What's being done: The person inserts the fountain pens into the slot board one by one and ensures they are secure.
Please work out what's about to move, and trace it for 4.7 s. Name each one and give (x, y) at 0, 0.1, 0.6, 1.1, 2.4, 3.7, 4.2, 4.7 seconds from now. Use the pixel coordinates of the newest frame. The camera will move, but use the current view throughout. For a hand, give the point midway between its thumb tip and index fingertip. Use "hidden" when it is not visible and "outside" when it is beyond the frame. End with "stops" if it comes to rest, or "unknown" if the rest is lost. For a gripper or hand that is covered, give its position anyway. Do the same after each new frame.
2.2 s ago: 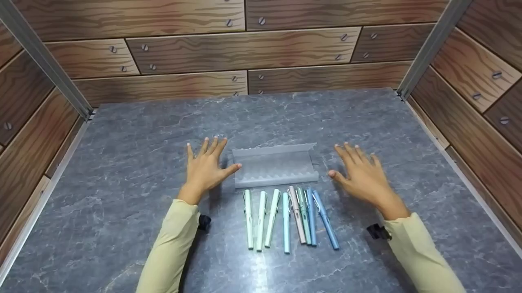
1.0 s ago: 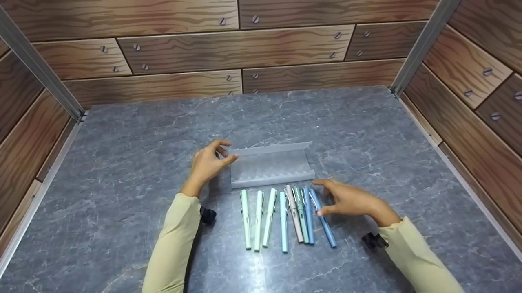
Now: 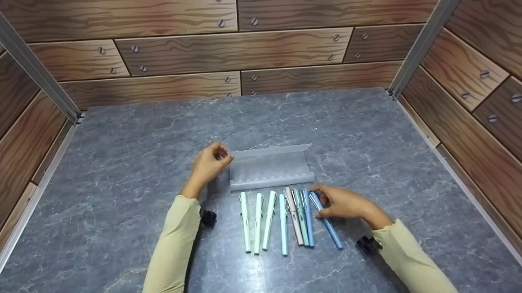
blue fountain pen: (326, 221) (328, 220) (331, 220) (330, 209) (316, 160) (310, 150) (307, 152) (306, 153)
right hand: (319, 205) (319, 205) (321, 206) (325, 193) (322, 146) (318, 138) (314, 141) (314, 143)

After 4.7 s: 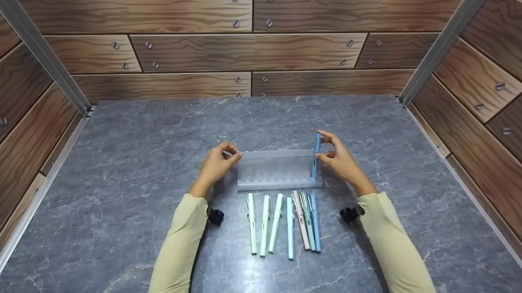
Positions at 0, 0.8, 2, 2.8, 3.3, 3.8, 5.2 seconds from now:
right hand: (323, 147) (329, 148) (319, 198) (318, 204) (317, 204) (319, 207) (321, 201)

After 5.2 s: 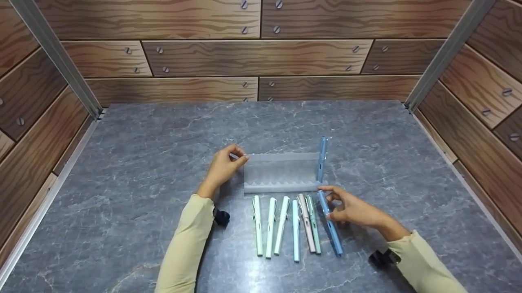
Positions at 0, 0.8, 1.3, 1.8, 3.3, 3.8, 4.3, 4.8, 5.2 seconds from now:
blue fountain pen: (330, 223) (330, 201) (329, 178) (323, 169) (319, 161) (318, 164) (317, 163) (315, 161) (314, 159)
right hand: (327, 205) (331, 185) (335, 164) (331, 157) (328, 154) (326, 157) (323, 156) (321, 153) (323, 152)

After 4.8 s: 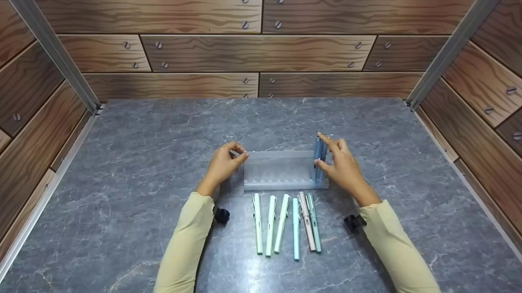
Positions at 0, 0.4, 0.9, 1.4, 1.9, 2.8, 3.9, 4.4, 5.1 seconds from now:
right hand: (322, 151) (324, 150) (326, 156) (323, 172) (321, 188) (317, 202) (316, 205) (317, 206) (319, 198)

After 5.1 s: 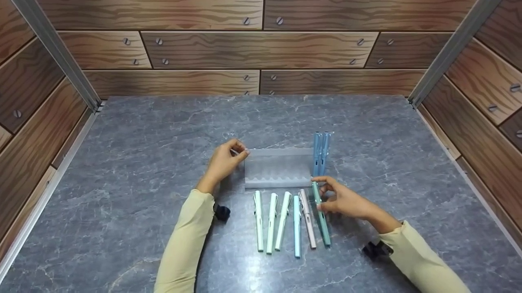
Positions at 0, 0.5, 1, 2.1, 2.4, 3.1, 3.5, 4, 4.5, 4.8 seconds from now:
dark green fountain pen: (321, 214) (321, 200) (319, 188) (318, 162) (315, 158) (313, 154) (311, 156) stops
right hand: (320, 196) (322, 183) (322, 172) (324, 149) (323, 146) (321, 144) (319, 147) stops

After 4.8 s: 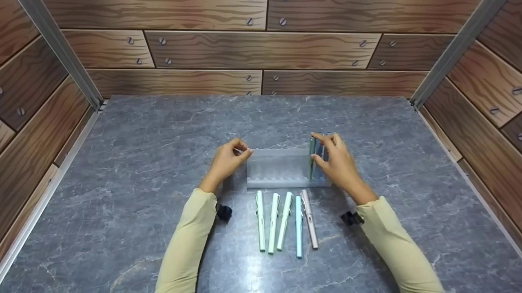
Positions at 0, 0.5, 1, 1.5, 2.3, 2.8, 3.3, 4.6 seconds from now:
right hand: (318, 149) (317, 147) (318, 147) (319, 149) (315, 171) (312, 184) (310, 196) (309, 203)

